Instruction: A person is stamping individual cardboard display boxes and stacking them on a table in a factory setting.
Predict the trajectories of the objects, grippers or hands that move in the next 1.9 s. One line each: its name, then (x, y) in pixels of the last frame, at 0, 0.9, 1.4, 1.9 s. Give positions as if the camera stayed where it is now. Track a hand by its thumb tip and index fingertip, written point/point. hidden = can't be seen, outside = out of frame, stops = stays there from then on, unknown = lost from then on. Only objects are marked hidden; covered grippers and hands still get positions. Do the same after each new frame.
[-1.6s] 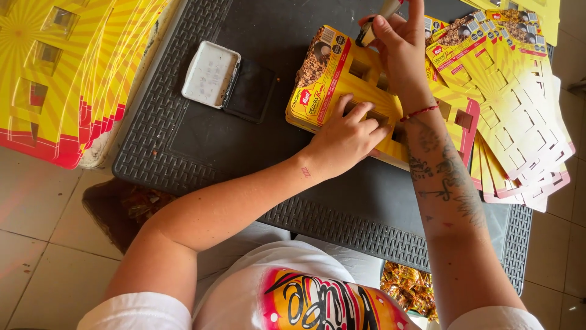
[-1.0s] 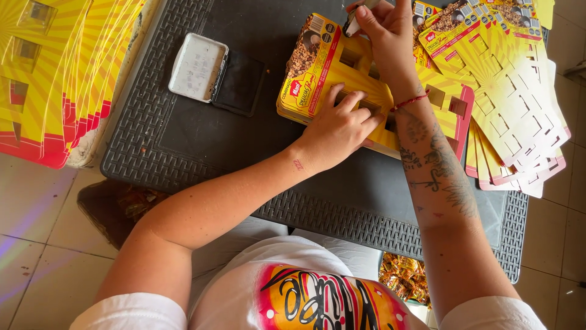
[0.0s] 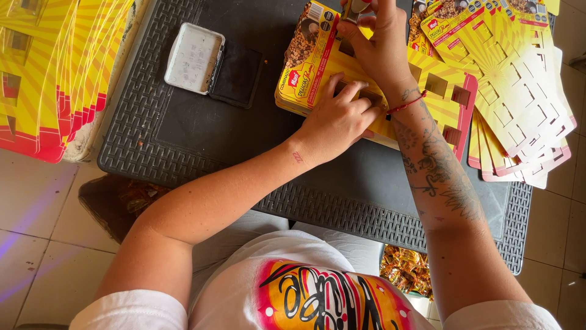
right hand: (339, 22)/(353, 1) (337, 25)/(353, 9) (337, 26)/(353, 11) (334, 24)/(350, 27)

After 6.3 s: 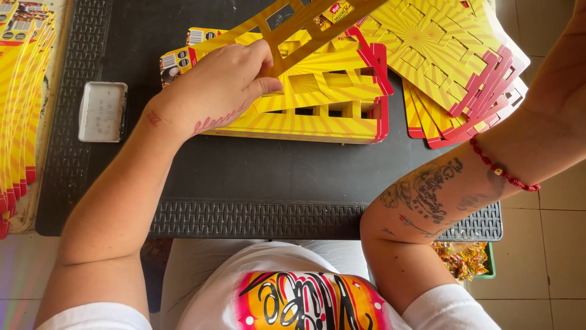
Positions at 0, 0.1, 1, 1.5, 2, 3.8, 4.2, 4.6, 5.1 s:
red-topped hand stamp: hidden hidden (337, 136) (385, 173) (433, 133) (451, 114) (310, 82) (127, 91) (144, 119)
yellow die-cut display card: (298, 27) (291, 32) (394, 32) (440, 32) (418, 41) stops
yellow die-cut display card: (307, 60) (307, 60) (307, 60) (307, 60) (268, 84) (172, 76) outside outside outside

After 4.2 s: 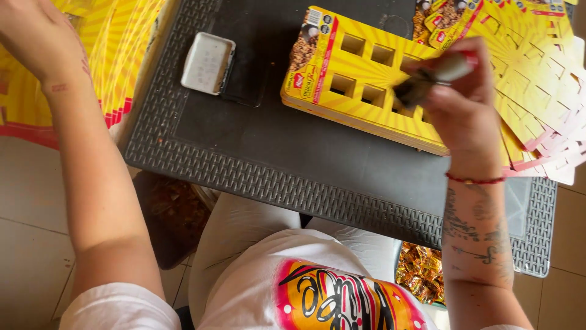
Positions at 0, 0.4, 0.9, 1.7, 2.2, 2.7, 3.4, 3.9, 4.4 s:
red-topped hand stamp: (434, 78) (246, 45) (245, 78) (358, 7) (356, 5) (357, 8) (350, 12) stops
yellow die-cut display card: (46, 78) (3, 61) (41, 42) stops
left hand: outside (56, 16)/outside (242, 106)/(184, 26) (358, 99)/(356, 108) (356, 112)/(360, 111) (357, 130)/(371, 106) (359, 127)/(371, 107) stops
right hand: (430, 92)/(450, 56) (239, 70)/(242, 39) (245, 92)/(246, 68) outside outside/(365, 4) (355, 1)/(353, 3) (337, 27)/(346, 6) (338, 29)/(348, 9) (338, 31)/(347, 13)

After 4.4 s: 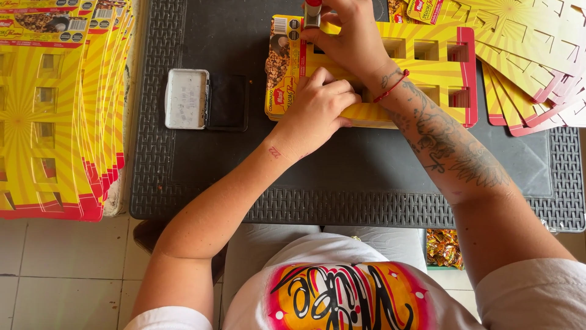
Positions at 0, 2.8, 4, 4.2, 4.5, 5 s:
red-topped hand stamp: (312, 13) hidden (228, 33) outside outside (303, 6)
left hand: (350, 121)/(355, 103) (363, 126)/(375, 94) (343, 130)/(339, 107) (335, 117)/(346, 94) (327, 110)/(343, 94) (326, 109)/(345, 93)
right hand: (304, 30)/(308, 11) outside (221, 58)/(221, 42) outside outside (298, 2)/outside

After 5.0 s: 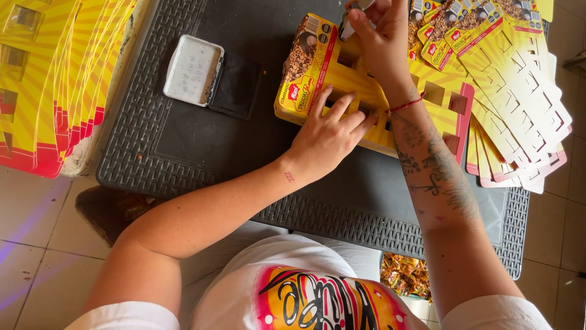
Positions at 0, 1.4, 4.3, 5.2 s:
red-topped hand stamp: (355, 16) (351, 18) hidden (234, 69)
left hand: (352, 123)/(376, 112) (352, 123)/(372, 117) (390, 143)/(403, 123) (368, 124)/(357, 117)
right hand: (351, 11)/outside (335, 35)/(346, 8) unknown

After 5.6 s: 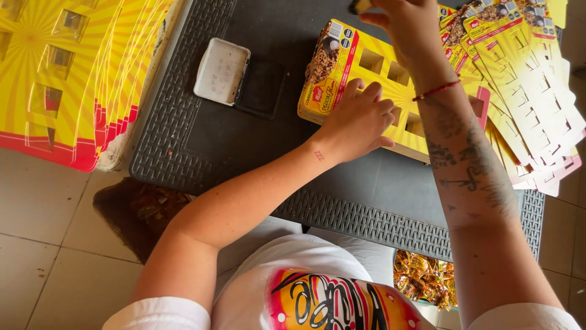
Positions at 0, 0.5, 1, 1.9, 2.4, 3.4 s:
red-topped hand stamp: (362, 6) (382, 15) (377, 21) (372, 29) stops
right hand: (367, 2)/outside (385, 11)/outside (371, 21)/outside (360, 41)/(376, 21) (356, 40)/(368, 18) (355, 42)/(371, 19)

